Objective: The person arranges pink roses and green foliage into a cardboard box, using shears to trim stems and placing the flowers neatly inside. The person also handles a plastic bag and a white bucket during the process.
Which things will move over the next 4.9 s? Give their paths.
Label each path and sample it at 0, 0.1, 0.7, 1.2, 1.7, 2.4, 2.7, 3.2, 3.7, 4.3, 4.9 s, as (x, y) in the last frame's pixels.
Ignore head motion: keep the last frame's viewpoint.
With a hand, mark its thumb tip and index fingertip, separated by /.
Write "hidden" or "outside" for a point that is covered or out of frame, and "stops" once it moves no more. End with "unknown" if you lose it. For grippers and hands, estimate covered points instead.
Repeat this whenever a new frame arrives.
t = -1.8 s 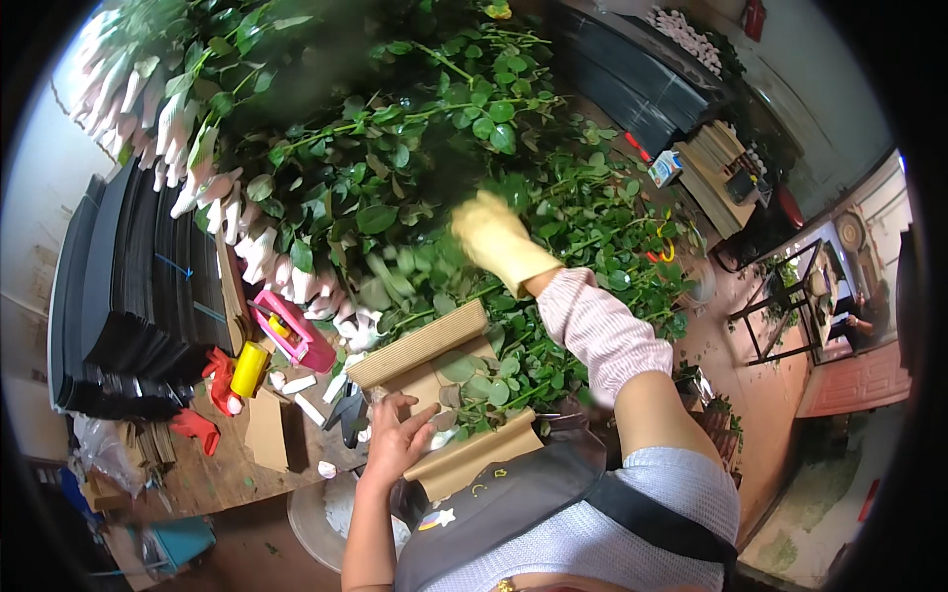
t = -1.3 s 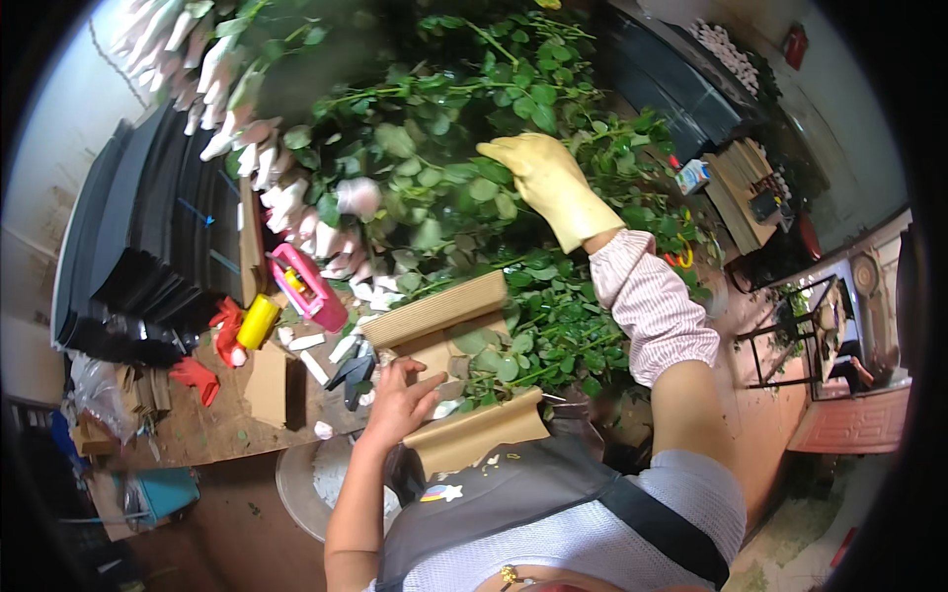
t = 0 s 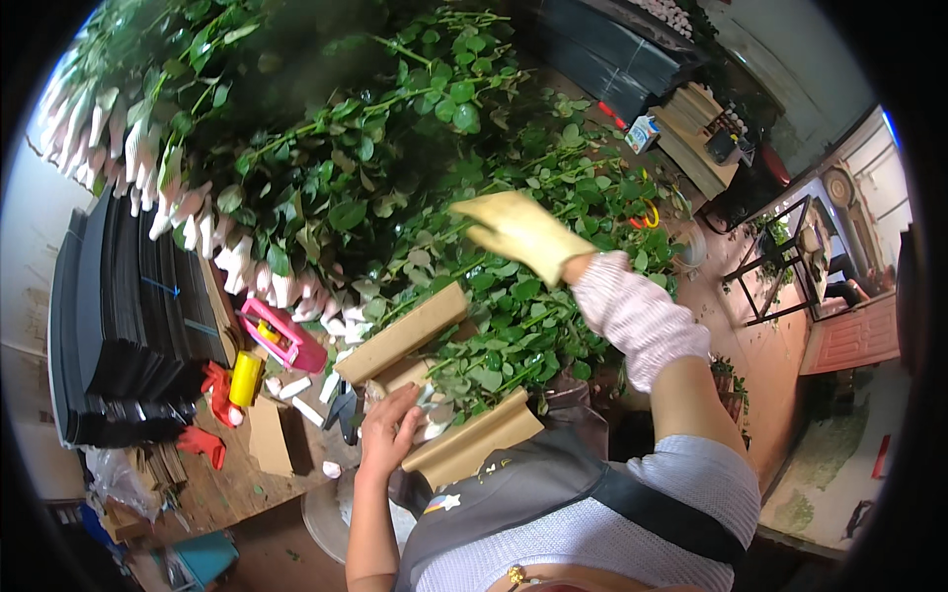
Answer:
pink rose with leafy stem: (344, 121) (344, 121) (344, 121) (373, 203) (522, 322) (500, 334) hidden hidden hidden hidden hidden
pink rose with leafy stem: hidden hidden hidden hidden hidden hidden (368, 168) (364, 237) (407, 226) (396, 179) (399, 217)
left hand: (417, 412)/(416, 391) (419, 406)/(417, 392) (424, 410)/(419, 395) (422, 401)/(420, 392) (421, 400)/(388, 371) (425, 403)/(415, 373) (418, 407)/(407, 376) (409, 404)/(401, 373) (411, 405)/(404, 374) (413, 406)/(406, 372) (407, 387)/(405, 371)
right hand: (474, 234)/(459, 204) (457, 230)/(443, 200) (403, 198)/(389, 174) (447, 212)/(410, 194) (588, 302)/(560, 299) (386, 159)/(383, 154) (381, 174)/(381, 174) (392, 224)/(388, 227) (423, 191)/(418, 187) (428, 160)/(405, 154) (410, 202)/(408, 198)

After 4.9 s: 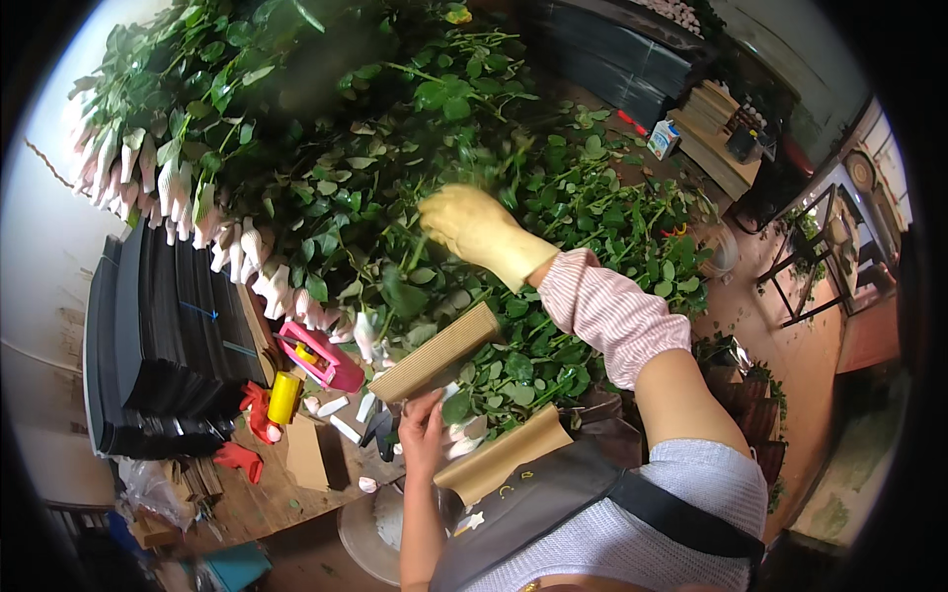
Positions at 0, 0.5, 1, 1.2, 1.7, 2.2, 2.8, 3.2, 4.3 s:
pink rose with leafy stem: (422, 244) (491, 341) (515, 344) (531, 325) (525, 339) (535, 335) (526, 339) stops
white foam bud sleeves: hidden hidden hidden hidden (445, 423) (445, 423) (404, 458) (423, 435) (423, 483)
left hand: (440, 407)/(438, 392) (437, 409)/(436, 397) (437, 407)/(432, 401) (438, 405)/(430, 395) (418, 411)/(422, 421) (436, 401)/(438, 415) (397, 440)/(401, 455) (437, 417)/(446, 433) (439, 456)/(431, 463)
right hand: (431, 229)/(430, 225) (569, 295)/(533, 284) (466, 410)/(472, 388) (472, 384)/(469, 375) (469, 377)/(475, 371) (472, 380)/(481, 362) (474, 392)/(480, 368) (484, 392)/(486, 366) (473, 424)/(456, 395)

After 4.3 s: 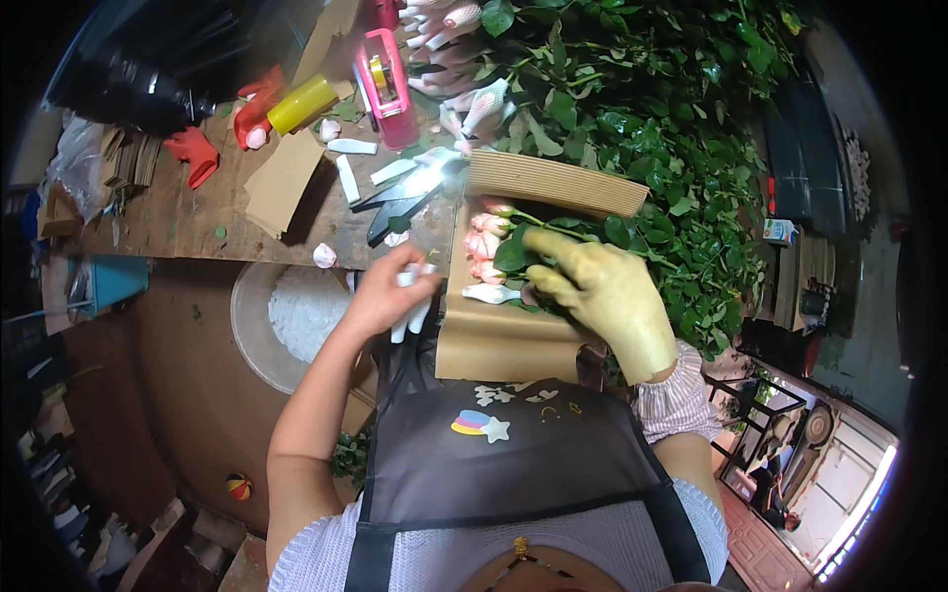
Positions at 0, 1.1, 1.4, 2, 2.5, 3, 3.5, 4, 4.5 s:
white foam bud sleeves: (412, 300) (279, 337) hidden hidden hidden hidden hidden hidden hidden
left hand: (436, 279)/(419, 280) (363, 312)/(346, 309) (488, 295)/(461, 219) (492, 281)/(467, 223) (490, 282)/(475, 232) (487, 265)/(473, 238) (493, 242)/(477, 226) (494, 242)/(473, 222) (487, 239)/(479, 205)
right hand: (529, 282)/(532, 238) (554, 301)/(547, 297) (533, 299)/(540, 298) (526, 287)/(519, 277) (518, 267)/(510, 253) (515, 253)/(518, 234) (525, 241)/(527, 230) (518, 227)/(511, 219) (525, 241)/(519, 223)

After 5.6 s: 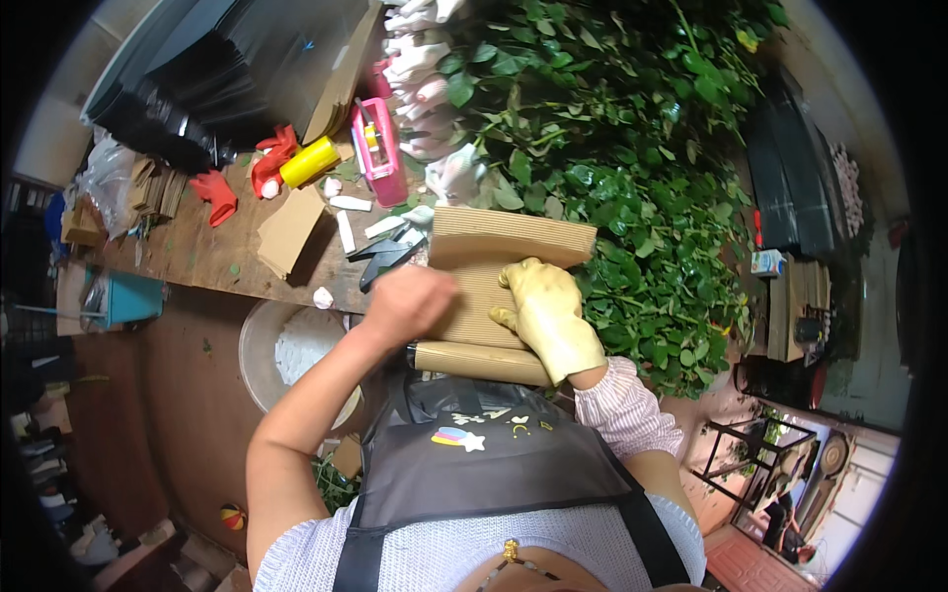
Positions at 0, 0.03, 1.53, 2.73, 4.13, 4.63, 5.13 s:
corrugated cardboard sheet: (481, 303) (486, 306) (560, 298) stops
small flat cardboard piece: (290, 229) (290, 229) (469, 296) (497, 282) stops
pink rose with leafy stem: hidden hidden hidden (568, 97) (586, 166) (672, 169) (583, 350)
left hand: (444, 289)/(449, 271) (462, 300)/(471, 275) (484, 321)/(498, 296) (453, 316)/(456, 307) (446, 317)/(454, 307) (448, 319)/(457, 299) (452, 344)/(455, 268)
right hand: (499, 312)/(514, 282) (499, 312)/(514, 281) (482, 291)/(488, 302) (562, 112)/(559, 109) (592, 182)/(590, 162) (688, 219)/(690, 192) (631, 367)/(625, 351)

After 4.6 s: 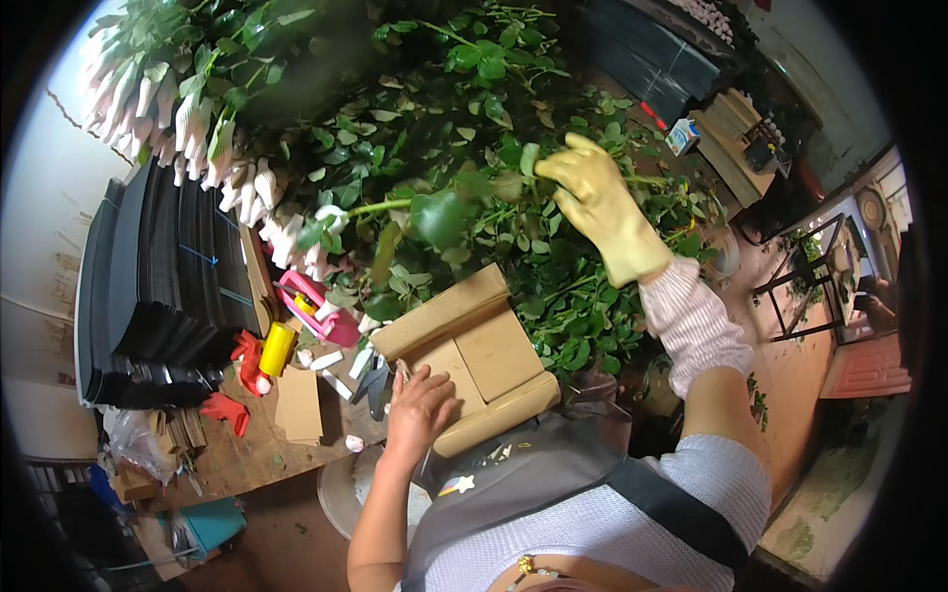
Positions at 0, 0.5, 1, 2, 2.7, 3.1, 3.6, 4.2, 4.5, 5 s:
pink rose with leafy stem: (489, 189) (568, 353) (544, 383) stops
pink rose with leafy stem: hidden hidden (483, 213) (571, 312) (546, 319) (546, 319) hidden hidden hidden hidden
pink rose with leafy stem: hidden hidden hidden hidden (473, 222) (531, 309) (558, 318) (545, 321) stops
left hand: (451, 402)/(447, 383) (465, 419)/(427, 363) (457, 419)/(458, 392) (465, 423)/(438, 369) (456, 393)/(448, 385) (457, 394)/(412, 361) (446, 397)/(436, 366) (448, 393)/(444, 368) (447, 378)/(444, 369) (449, 378)/(445, 367)
right hand: (563, 190)/(544, 170) (624, 332)/(608, 324) (499, 210)/(490, 207) (642, 282)/(610, 279) (579, 214)/(544, 203) (605, 283)/(574, 279) (605, 310)/(593, 303) (549, 210)/(540, 190) (469, 223)/(464, 217) (524, 179)/(499, 171)

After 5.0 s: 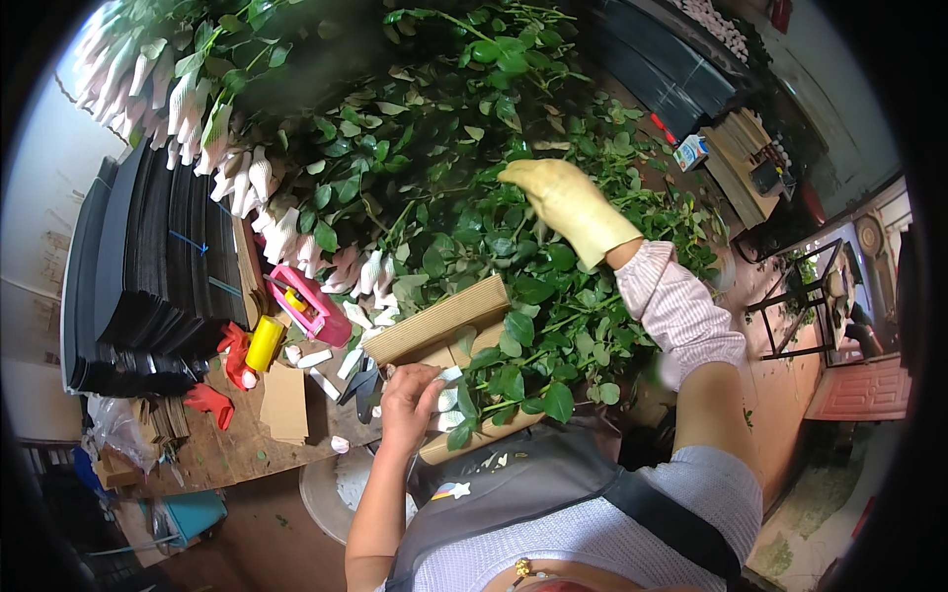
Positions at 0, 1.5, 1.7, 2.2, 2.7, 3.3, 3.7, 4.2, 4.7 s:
pink rose with leafy stem: hidden (429, 172) (439, 186) (459, 168) hidden hidden hidden hidden hidden
pink rose with leafy stem: hidden hidden hidden hidden (468, 173) (454, 184) (449, 191) (516, 212) (512, 191)
right hand: (530, 186)/(505, 175) (429, 190)/(427, 187) (452, 185)/(440, 181) (410, 216)/(391, 203) (487, 176)/(472, 172) (435, 204)/(431, 200) (459, 191)/(450, 186) (515, 186)/(506, 169) (506, 212)/(507, 202)

